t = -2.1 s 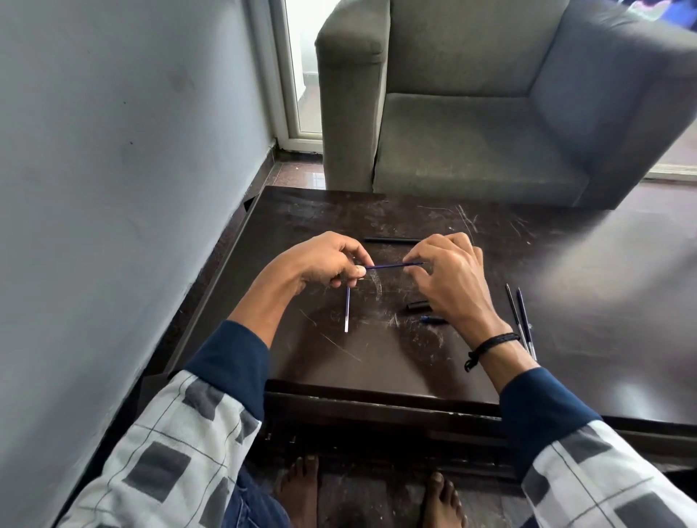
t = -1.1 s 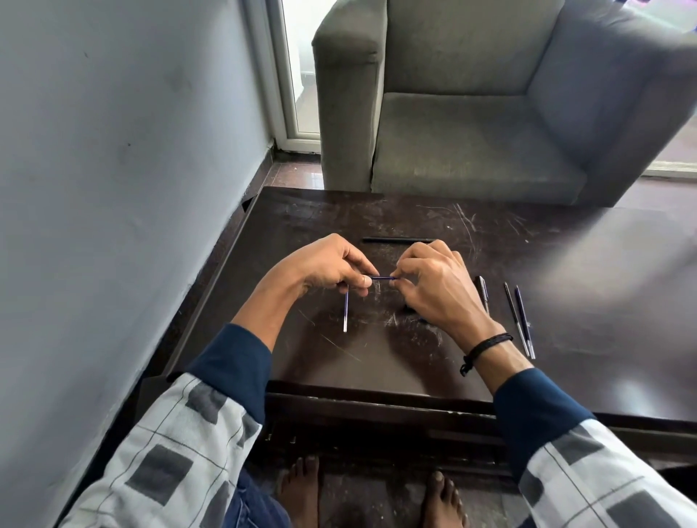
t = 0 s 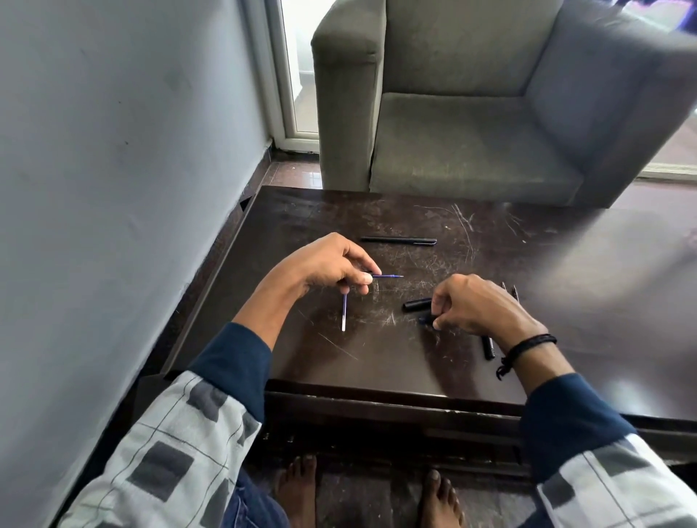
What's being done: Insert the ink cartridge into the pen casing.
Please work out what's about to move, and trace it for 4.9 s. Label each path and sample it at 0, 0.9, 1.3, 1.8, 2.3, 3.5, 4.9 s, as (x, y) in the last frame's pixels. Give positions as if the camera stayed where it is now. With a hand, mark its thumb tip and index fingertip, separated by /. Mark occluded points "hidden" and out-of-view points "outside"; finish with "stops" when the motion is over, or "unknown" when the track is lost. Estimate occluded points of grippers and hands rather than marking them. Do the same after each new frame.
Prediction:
black pen barrel: (364, 274) (362, 279) (365, 283) (366, 284) (370, 284) (373, 286) (378, 283)
black and blue pen tip section: (430, 320) (415, 286) (416, 289) (408, 287) (401, 287) (395, 288) (391, 285)
left hand: (364, 281)/(374, 277) (364, 285)/(374, 281) (365, 290)/(375, 287) (366, 287)/(376, 285) (372, 291)/(379, 286) (375, 293)/(380, 287) (378, 292)/(382, 287)
right hand: (433, 324)/(436, 313) (422, 294)/(425, 289) (417, 296)/(420, 291) (414, 294)/(415, 289) (406, 290)/(407, 288) (399, 293)/(402, 290) (395, 286)/(392, 285)

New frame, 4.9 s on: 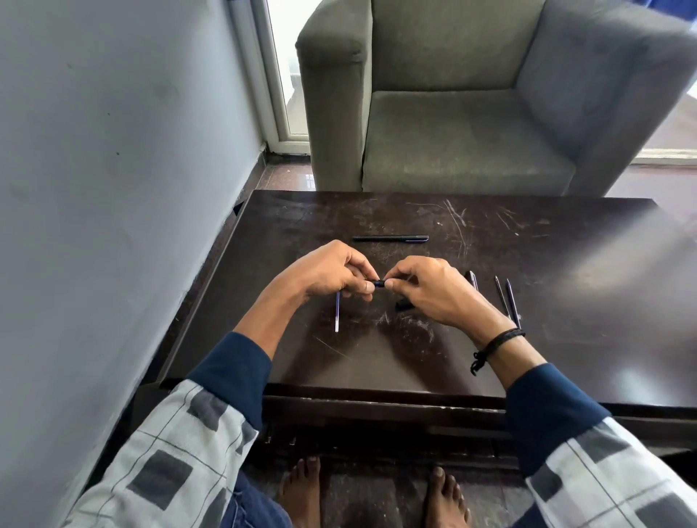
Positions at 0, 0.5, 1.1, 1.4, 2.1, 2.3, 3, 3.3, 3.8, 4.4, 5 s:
right hand: (386, 284)/(384, 283) (384, 285)/(386, 281) (389, 288)/(393, 283) (393, 291)/(399, 282) (383, 291)/(388, 273) (387, 286)/(391, 278) (383, 284)/(385, 277) (384, 284)/(386, 281) (388, 288)/(389, 279) (385, 286)/(386, 278) (387, 288)/(393, 281)

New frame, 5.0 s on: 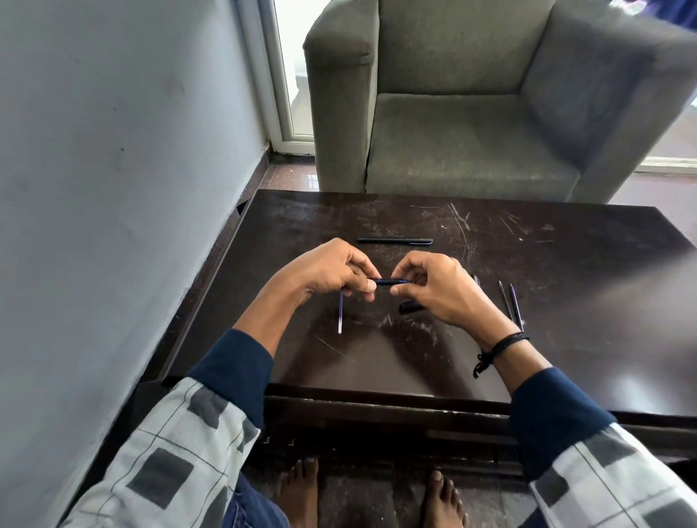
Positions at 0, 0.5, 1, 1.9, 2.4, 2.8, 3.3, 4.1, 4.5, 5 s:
right hand: (391, 291)/(397, 284) (389, 286)/(394, 286) (391, 283)/(391, 282) (390, 291)/(392, 280) (391, 284)/(390, 282) (388, 287)/(391, 282) (389, 288)/(395, 283) (390, 280)/(396, 292) (390, 278)/(394, 287) (394, 274)/(400, 275)

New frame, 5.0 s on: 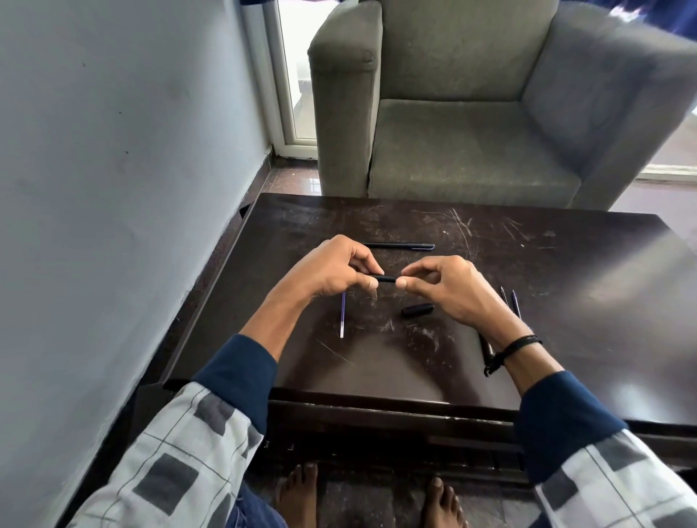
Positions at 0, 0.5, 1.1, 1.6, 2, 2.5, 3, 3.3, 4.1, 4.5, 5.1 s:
black pen barrel: (375, 278) (362, 266) (366, 272) (375, 278) (379, 281) (384, 283) (387, 274) (395, 272) (401, 251) stops
black and blue pen tip section: (391, 279) (382, 266) (385, 273) hidden hidden hidden hidden hidden hidden hidden hidden
black pen cap: (417, 310) (414, 313) (410, 275) (401, 278) (403, 280) (408, 282) (411, 272) (431, 271) (428, 251) stops
black pen with blue tip: (482, 337) (482, 337) (482, 337) (482, 337) (482, 337) (482, 337) (482, 337) (482, 337) (482, 337) (482, 337) (480, 324)
left hand: (375, 290)/(380, 279) (362, 280)/(366, 270) (364, 285)/(368, 275) (372, 288)/(374, 281) (376, 288)/(375, 289) (381, 288)/(380, 293) (383, 280)/(383, 281) (375, 279)/(376, 270) (364, 249)/(369, 247) (354, 240)/(361, 238) (376, 280)/(381, 277)
right hand: (397, 279)/(402, 280) (418, 312)/(413, 304) (413, 278)/(410, 275) (404, 281)/(402, 276) (401, 284)/(396, 276) (404, 286)/(400, 282) (404, 278)/(399, 272) (423, 278)/(422, 270) (436, 256)/(431, 248) (447, 252)/(444, 246) (472, 313)/(476, 299)

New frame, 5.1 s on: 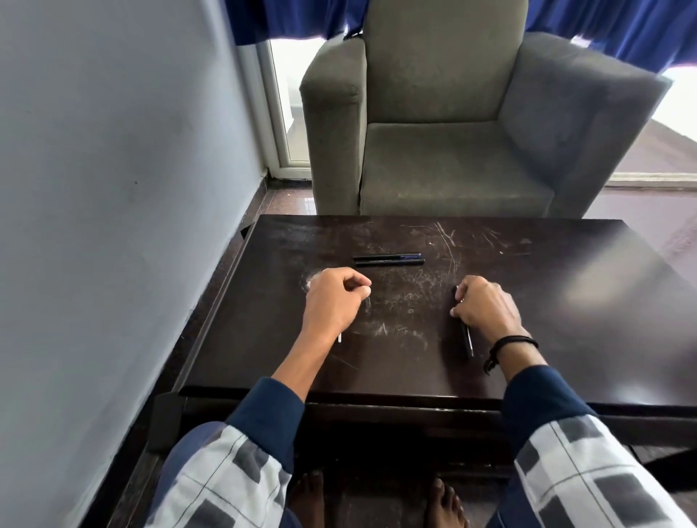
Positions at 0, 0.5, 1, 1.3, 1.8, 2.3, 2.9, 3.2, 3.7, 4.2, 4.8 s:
black pen with blue tip: (464, 324) (418, 322) (388, 315) (381, 303) (382, 304) (422, 315) (415, 302) (402, 287) (387, 289) stops
black pen cap with blue clip: (457, 296) (392, 296) (371, 303) (366, 295) (361, 291) (372, 342) (362, 337) stops
left hand: (367, 289)/(372, 285) (376, 288)/(377, 287) (374, 295)/(374, 291) (371, 290)/(371, 287) (364, 283)/(365, 280) (379, 328)/(376, 321) (402, 299)/(389, 312) (387, 304)/(383, 306) (397, 292)/(391, 290) (391, 286)/(392, 288) (384, 281)/(388, 303)
right hand: (456, 315)/(458, 302) (403, 305)/(396, 300) (376, 304)/(377, 324) (374, 293)/(376, 316) (373, 293)/(379, 316) (408, 279)/(397, 289) (417, 273)/(408, 275) (423, 266)/(415, 272) (410, 273)/(408, 277) (404, 279)/(404, 283) (399, 279)/(401, 282)

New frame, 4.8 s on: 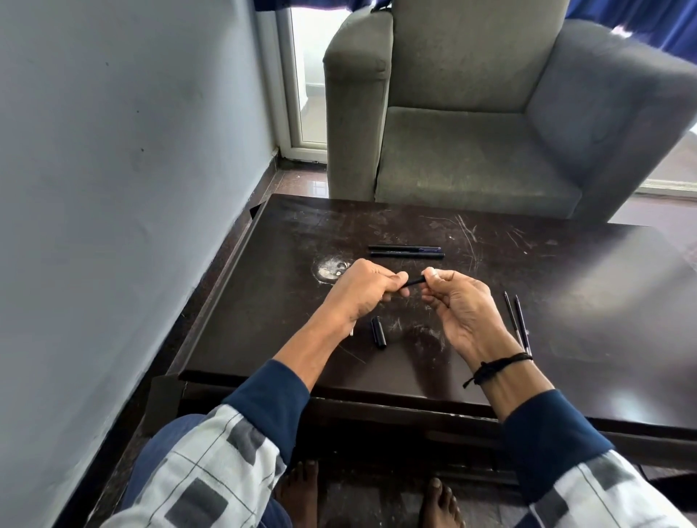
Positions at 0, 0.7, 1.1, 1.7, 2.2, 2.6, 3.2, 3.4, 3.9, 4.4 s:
left hand: (406, 274)/(408, 298) (403, 285)/(402, 280) (401, 292)/(400, 284) stops
right hand: (423, 273)/(425, 276) (419, 277)/(416, 277) (416, 283)/(415, 282) (411, 274)/(412, 286) (413, 280)/(414, 282) (407, 279)/(410, 280) (408, 283)/(412, 281) (408, 279)/(411, 284) (408, 281)/(413, 278) (410, 277)/(412, 286)

